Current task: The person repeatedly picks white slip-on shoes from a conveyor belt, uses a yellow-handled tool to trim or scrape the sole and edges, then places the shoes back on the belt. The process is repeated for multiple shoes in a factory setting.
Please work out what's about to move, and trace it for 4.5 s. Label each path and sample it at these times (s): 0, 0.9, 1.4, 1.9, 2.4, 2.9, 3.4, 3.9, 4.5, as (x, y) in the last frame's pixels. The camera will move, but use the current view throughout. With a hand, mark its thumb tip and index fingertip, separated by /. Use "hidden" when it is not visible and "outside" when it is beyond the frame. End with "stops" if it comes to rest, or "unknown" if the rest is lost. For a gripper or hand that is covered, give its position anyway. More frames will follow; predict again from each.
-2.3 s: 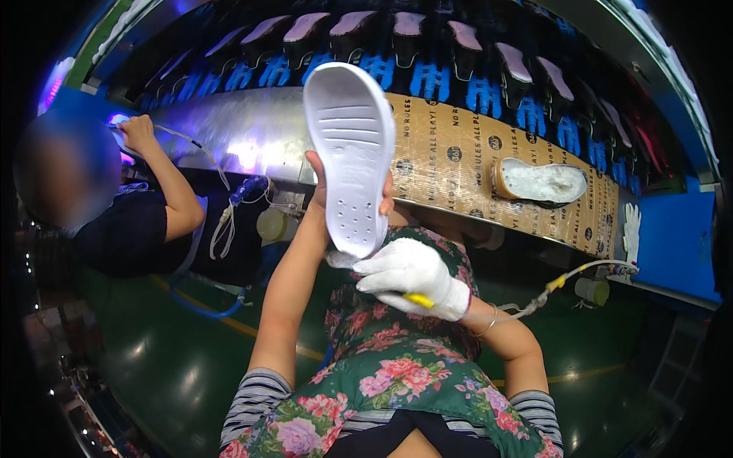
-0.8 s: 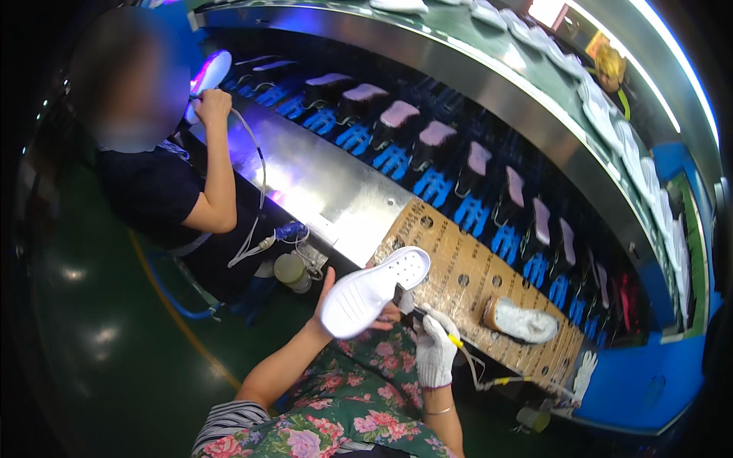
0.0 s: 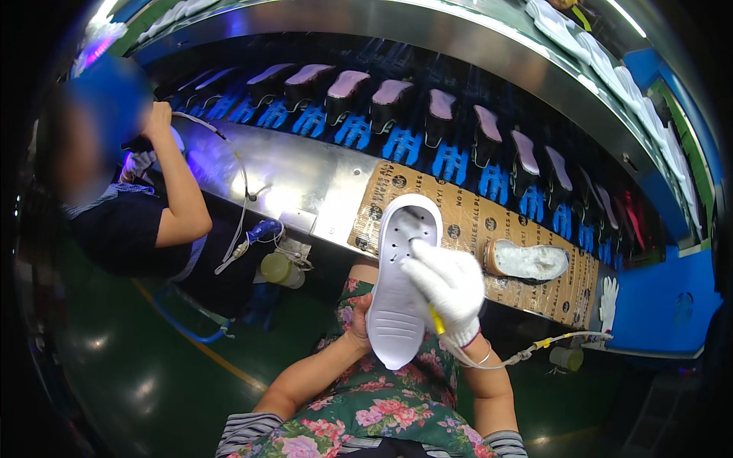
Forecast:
white shoe sole: (402, 281) (372, 241) (372, 228) (379, 210) (417, 214) (438, 242) (435, 225) (396, 248) (380, 231)
yellow-handled brush: (426, 286) (390, 302) (389, 303) (385, 321) (395, 311) (384, 331) (386, 320) (453, 254) (465, 310)
left hand: (362, 289)/(406, 278) (328, 254)/(394, 235) (322, 243)/(392, 224) (325, 219)/(406, 221) (346, 213)/(425, 222) (377, 213)/(436, 233) (366, 206)/(437, 223) (362, 235)/(414, 243) (321, 245)/(402, 228)
right hand: (415, 282)/(407, 266) (385, 305)/(379, 293) (383, 312)/(373, 302) (379, 328)/(375, 320) (384, 318)/(376, 308) (383, 340)/(373, 330) (380, 324)/(376, 315) (444, 254)/(445, 246) (463, 319)/(468, 308)

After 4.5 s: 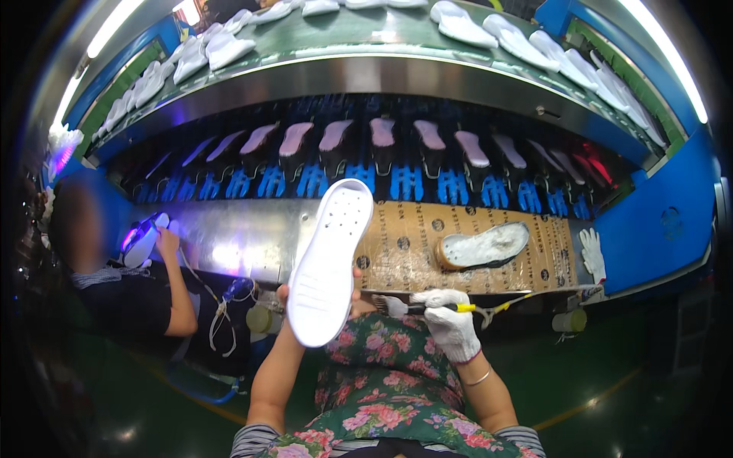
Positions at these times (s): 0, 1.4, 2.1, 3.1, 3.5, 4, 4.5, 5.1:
white shoe sole: (330, 262) (464, 25) (464, 25) hidden hidden hidden hidden hidden
white shoe sole: (229, 49) (220, 47) (264, 286) (363, 304) (354, 308) (330, 295) (304, 276) (300, 264)
yellow-handled brush: (424, 308) (422, 298) (432, 285) (370, 291) (363, 284) (346, 327) (349, 321) (348, 329)
left hand: (276, 284)/(345, 253) (248, 53)/(238, 44) (204, 262)/(187, 248) (321, 298)/(364, 277) (313, 301)/(362, 285) (291, 289)/(338, 268) (266, 285)/(327, 260) (257, 263)/(321, 243)
right hand: (426, 317)/(426, 306) (419, 299)/(417, 290) (427, 285)/(427, 274) (360, 291)/(345, 277) (360, 298)/(347, 286) (348, 335)/(335, 325) (343, 334)/(332, 326) (344, 346)/(332, 338)

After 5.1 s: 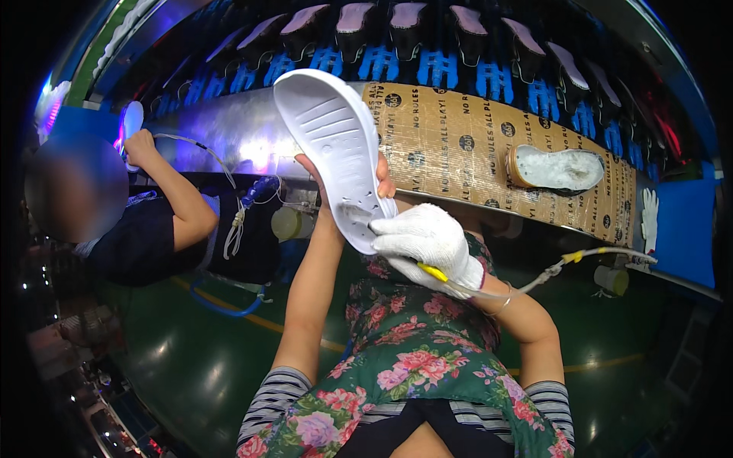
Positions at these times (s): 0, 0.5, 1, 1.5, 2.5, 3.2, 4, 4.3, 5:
white shoe sole: (339, 158) (381, 155) (415, 166) (339, 173) (405, 213) (380, 189) (356, 161) (363, 148) (404, 144)
yellow-handled brush: (396, 246) (383, 271) (395, 250) (435, 210) (405, 205) (394, 213) (388, 265) (388, 265) (397, 263)
left hand: (284, 159)/(368, 133) (323, 142)/(410, 158) (394, 139)/(421, 155) (309, 169)/(338, 143) (368, 233)/(413, 208) (338, 210)/(389, 178) (309, 186)/(387, 154) (313, 166)/(396, 149) (329, 148)/(421, 151)
right hand: (388, 266)/(376, 258) (383, 276)/(367, 267) (392, 257)/(382, 249) (429, 212)/(430, 199) (401, 210)/(381, 198) (393, 226)/(379, 212) (388, 271)/(372, 264) (392, 273)/(375, 267) (395, 270)/(385, 263)

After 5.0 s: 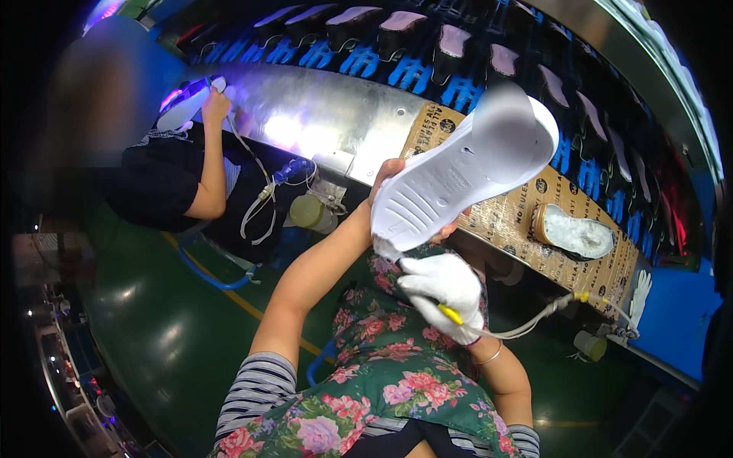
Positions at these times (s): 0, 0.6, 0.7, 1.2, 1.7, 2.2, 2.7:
white shoe sole: (460, 174) (470, 199) (471, 199) (471, 184) (448, 205) (458, 164) hidden
yellow-handled brush: (419, 284) (424, 289) (422, 276) (419, 284) (502, 229) (544, 281) (501, 258)
left hand: (386, 153)/(469, 184) (415, 162)/(473, 195) (413, 164)/(475, 196) (405, 154)/(474, 182) (404, 180)/(460, 202) (352, 174)/(481, 161) outside
right hand: (413, 290)/(409, 282) (412, 300)/(405, 290) (412, 292)/(402, 283) (407, 293)/(406, 287) (484, 225)/(485, 217) (533, 288)/(543, 279) (495, 257)/(499, 247)

